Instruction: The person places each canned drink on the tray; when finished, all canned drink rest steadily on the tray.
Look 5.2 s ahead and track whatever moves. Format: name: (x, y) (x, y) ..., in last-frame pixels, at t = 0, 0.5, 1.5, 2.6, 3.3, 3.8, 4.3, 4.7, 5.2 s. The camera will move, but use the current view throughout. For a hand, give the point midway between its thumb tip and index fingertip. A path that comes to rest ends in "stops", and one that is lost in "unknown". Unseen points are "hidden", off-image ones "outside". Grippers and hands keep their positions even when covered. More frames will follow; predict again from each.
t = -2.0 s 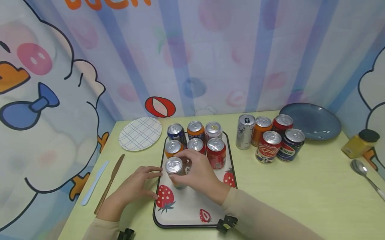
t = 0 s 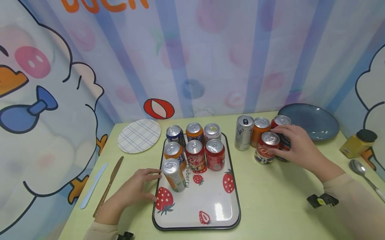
red and white cola can: (266, 148) (267, 149) (211, 176) (196, 175) stops
blue Pepsi can: (285, 147) (285, 147) (285, 147) (285, 147) (288, 146) (288, 146) (284, 151) (253, 165) (221, 174)
right hand: (264, 141) (263, 143) (208, 168) (212, 163) (277, 139) (284, 138) (279, 143) (250, 156) (219, 166)

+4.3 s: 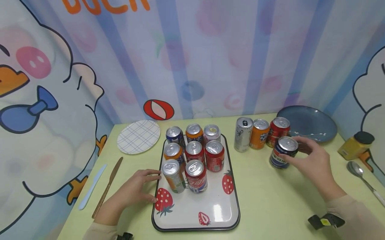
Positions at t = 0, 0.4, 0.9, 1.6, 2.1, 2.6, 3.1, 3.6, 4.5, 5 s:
blue Pepsi can: (283, 152) (252, 166) (221, 175) stops
tall silver can: (243, 135) (243, 135) (243, 135) (243, 135) (243, 135) (243, 134) (246, 141) (252, 171) (190, 195) (173, 196)
right hand: (278, 144) (249, 157) (219, 167) (221, 165) (240, 130) (239, 124) (242, 132) (246, 159) (188, 188) (171, 189)

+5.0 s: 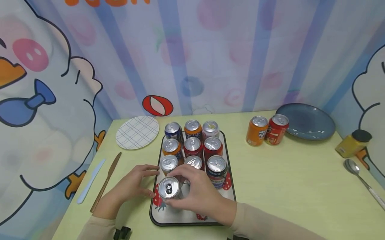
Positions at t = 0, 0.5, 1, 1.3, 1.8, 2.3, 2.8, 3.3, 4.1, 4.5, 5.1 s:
orange soda can: (257, 131) (257, 131) (257, 131) (257, 131) (256, 131) (257, 131) (256, 136) (254, 160) (217, 194) (200, 197) (196, 199)
right hand: (169, 184) (167, 185) (198, 168) (229, 148) (252, 127) (253, 125) (252, 131) (252, 152) (214, 186) (197, 190) (195, 192)

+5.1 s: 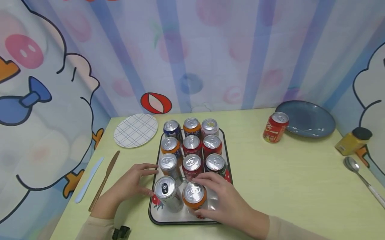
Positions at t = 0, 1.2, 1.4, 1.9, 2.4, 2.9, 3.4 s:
red cola can: (276, 127) (275, 128) (276, 128) (276, 128) (270, 145) (247, 177) (223, 196)
right hand: (194, 191) (265, 127) (270, 123) (271, 121) (265, 136) (243, 167) (221, 186)

